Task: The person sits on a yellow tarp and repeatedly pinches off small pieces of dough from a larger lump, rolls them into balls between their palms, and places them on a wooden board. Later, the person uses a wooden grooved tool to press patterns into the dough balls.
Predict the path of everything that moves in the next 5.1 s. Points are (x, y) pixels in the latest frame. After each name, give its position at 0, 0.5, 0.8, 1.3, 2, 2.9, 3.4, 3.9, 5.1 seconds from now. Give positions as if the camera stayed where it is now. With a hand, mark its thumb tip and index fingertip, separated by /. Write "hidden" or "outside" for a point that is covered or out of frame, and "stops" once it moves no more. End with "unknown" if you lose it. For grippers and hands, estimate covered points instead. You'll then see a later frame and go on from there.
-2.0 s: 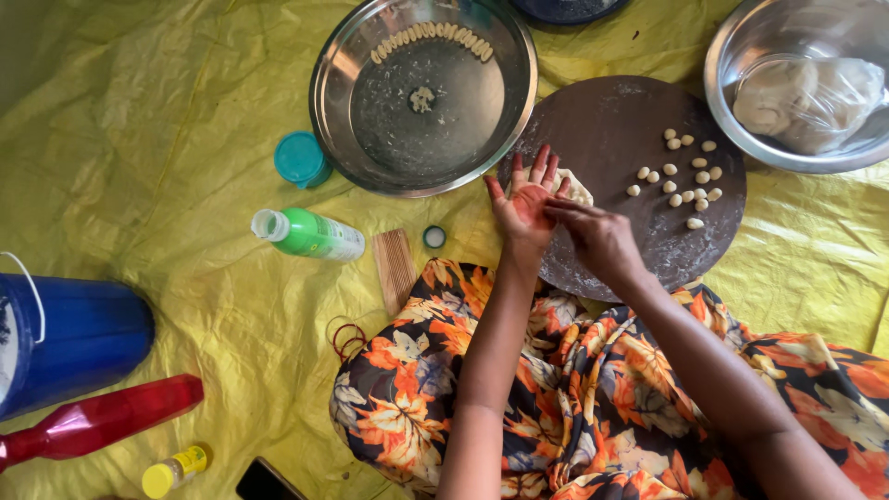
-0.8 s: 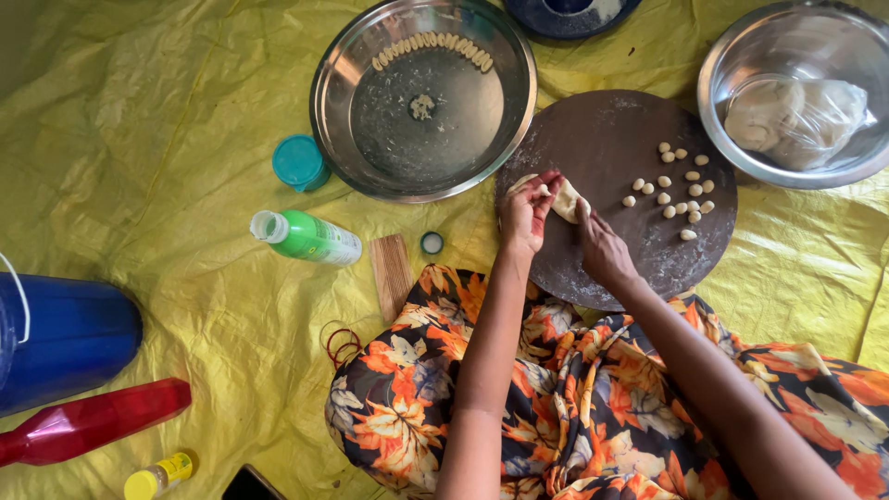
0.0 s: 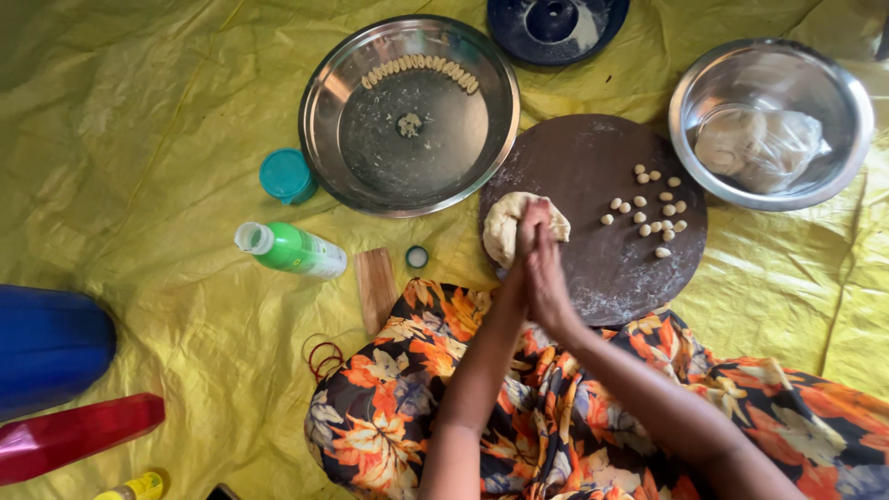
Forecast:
left hand: (524, 196)/(545, 195) (489, 196)/(512, 177) (465, 202)/(479, 182) (541, 199)/(548, 200) (544, 211)/(544, 212) (531, 205)/(553, 212) (531, 209)/(567, 196) (509, 201)/(561, 178) (515, 201)/(555, 202)
right hand: (549, 247)/(548, 223) (548, 220)/(521, 223) (570, 232)/(557, 226) (559, 240)/(572, 216) (565, 277)/(565, 270) (580, 244)/(571, 229) (524, 246)/(525, 195) (504, 285)/(503, 214) (532, 248)/(536, 218)

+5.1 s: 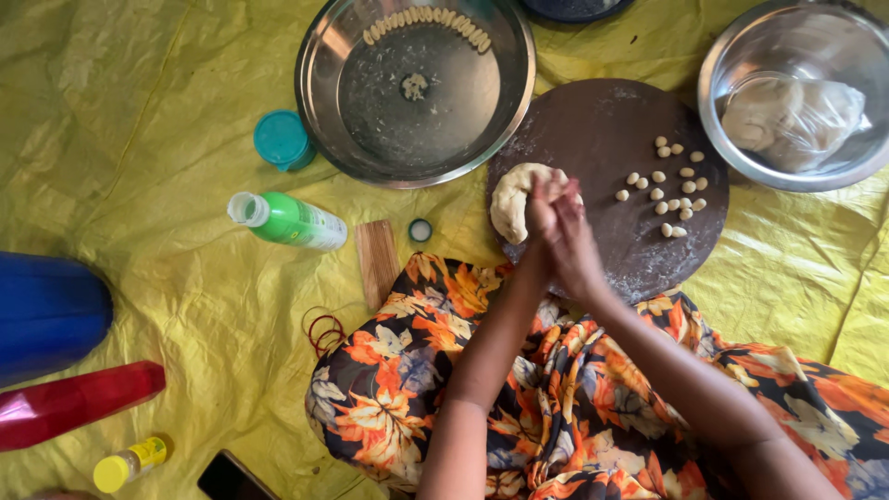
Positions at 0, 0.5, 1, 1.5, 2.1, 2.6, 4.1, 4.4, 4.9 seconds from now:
curved lump of dough: (517, 187) (517, 187) (517, 187) (517, 187) (517, 187) (517, 187) (513, 191) (542, 190) (541, 176)
small dough ball: hidden hidden (589, 197) (636, 187) (617, 199) (612, 199) hidden hidden hidden
left hand: (535, 173)/(577, 176) (561, 177)/(608, 182) (508, 148)/(528, 135) (601, 176)/(613, 178) (610, 194)/(616, 191) (602, 196)/(603, 194) (560, 189)/(561, 173) (527, 174)/(541, 169) (617, 183)/(639, 178)
right hand: (552, 225)/(557, 193) (583, 189)/(587, 162) (590, 204)/(586, 188) (640, 196)/(642, 174) (620, 216)/(621, 190) (614, 207)/(622, 197) (576, 209)/(577, 211) (566, 212)/(585, 170) (641, 167)/(622, 157)

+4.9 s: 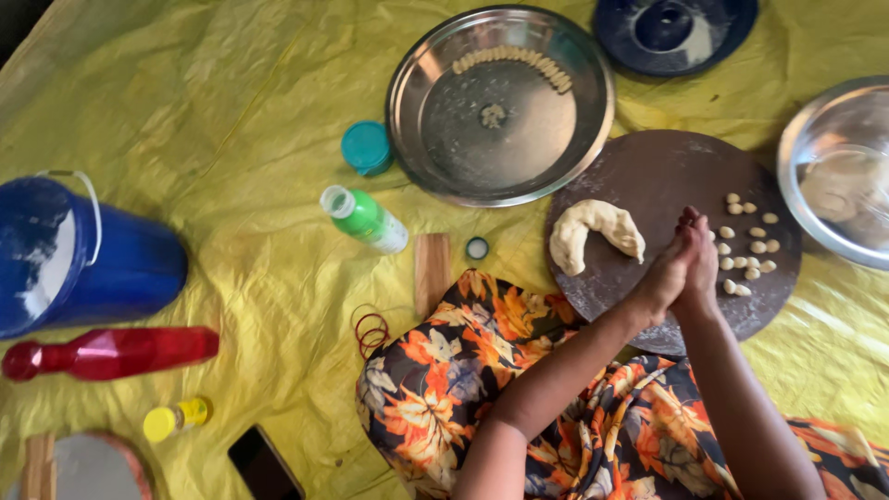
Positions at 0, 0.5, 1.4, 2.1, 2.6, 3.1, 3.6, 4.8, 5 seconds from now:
small dough ball: hidden hidden hidden hidden hidden (644, 268) (732, 232) hidden hidden
left hand: (679, 231)/(700, 230) (672, 214)/(681, 203) (688, 232)/(736, 218) (641, 217)/(677, 186) (644, 221)/(676, 191) (622, 213)/(624, 194) (593, 198)/(593, 181) (615, 267)/(629, 228) (609, 278)/(616, 227)
right hand: (707, 219)/(686, 207) (679, 225)/(691, 199) (761, 225)/(764, 204) (670, 276)/(710, 223) (714, 235)/(731, 201) (667, 251)/(641, 246) (706, 244)/(708, 236) (633, 260)/(642, 243) (629, 254)/(636, 253)

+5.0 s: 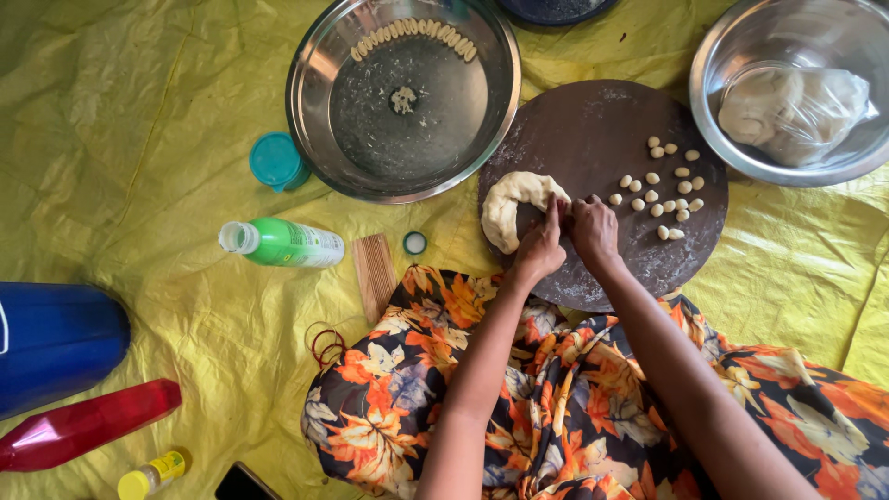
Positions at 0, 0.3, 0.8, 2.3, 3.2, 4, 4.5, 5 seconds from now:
curved lump of dough: (517, 190) (522, 191) (520, 203) (530, 230) stops
small dough piece: hidden hidden (600, 199) (571, 222) hidden hidden hidden hidden
left hand: (551, 243)/(548, 191) (546, 232)/(550, 186) (559, 204)/(567, 186) (573, 171)/(613, 169) (588, 202)/(611, 156) (481, 173)/(516, 130) (465, 181)/(507, 131) (481, 175)/(535, 130)
right hand: (566, 216)/(574, 213) (572, 229)/(589, 235) (609, 202)/(609, 195) (576, 232)/(603, 221) (566, 193)/(576, 120) (513, 276)/(502, 219) (522, 248)/(501, 209) (529, 209)/(528, 163)

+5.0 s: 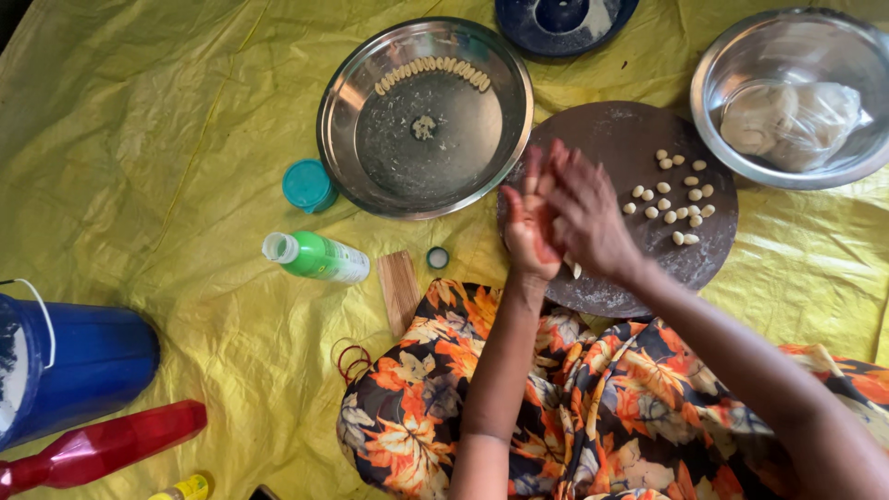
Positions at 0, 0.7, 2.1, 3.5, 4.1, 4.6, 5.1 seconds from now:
left hand: (497, 189)/(545, 148) (477, 194)/(502, 159) (602, 221)/(604, 213) (501, 187)/(509, 168) (526, 197)/(525, 180) (537, 200)/(539, 186) (592, 214)/(596, 223)
right hand: (543, 218)/(540, 178) (548, 257)/(529, 224) (611, 224)/(606, 211) (549, 248)/(540, 229) (580, 228)/(582, 223) (570, 237)/(575, 232) (602, 219)/(602, 219)

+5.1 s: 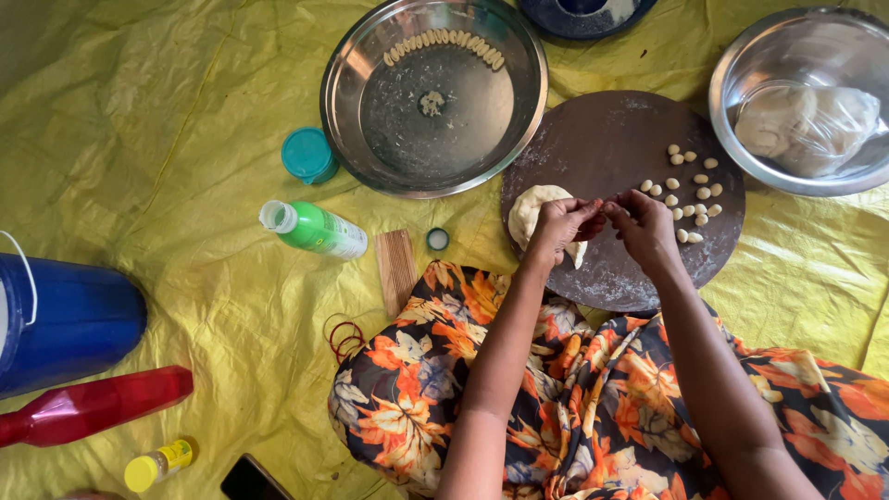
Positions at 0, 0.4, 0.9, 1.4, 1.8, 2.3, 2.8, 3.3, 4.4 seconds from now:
left hand: (598, 200)/(601, 209) (600, 217)/(594, 211) (582, 216)/(578, 211) (627, 211)/(625, 208) (577, 180)/(601, 161) (534, 166)/(587, 144) (542, 176)/(591, 142) (520, 191)/(586, 152) (540, 167)/(609, 153)
right hand: (608, 206)/(608, 205) (610, 221)/(610, 190) (639, 223)/(648, 233) (650, 208)/(636, 185) (556, 180)/(582, 143) (569, 259)/(574, 177) (552, 284)/(531, 207) (529, 303)/(502, 255) (570, 239)/(543, 172)

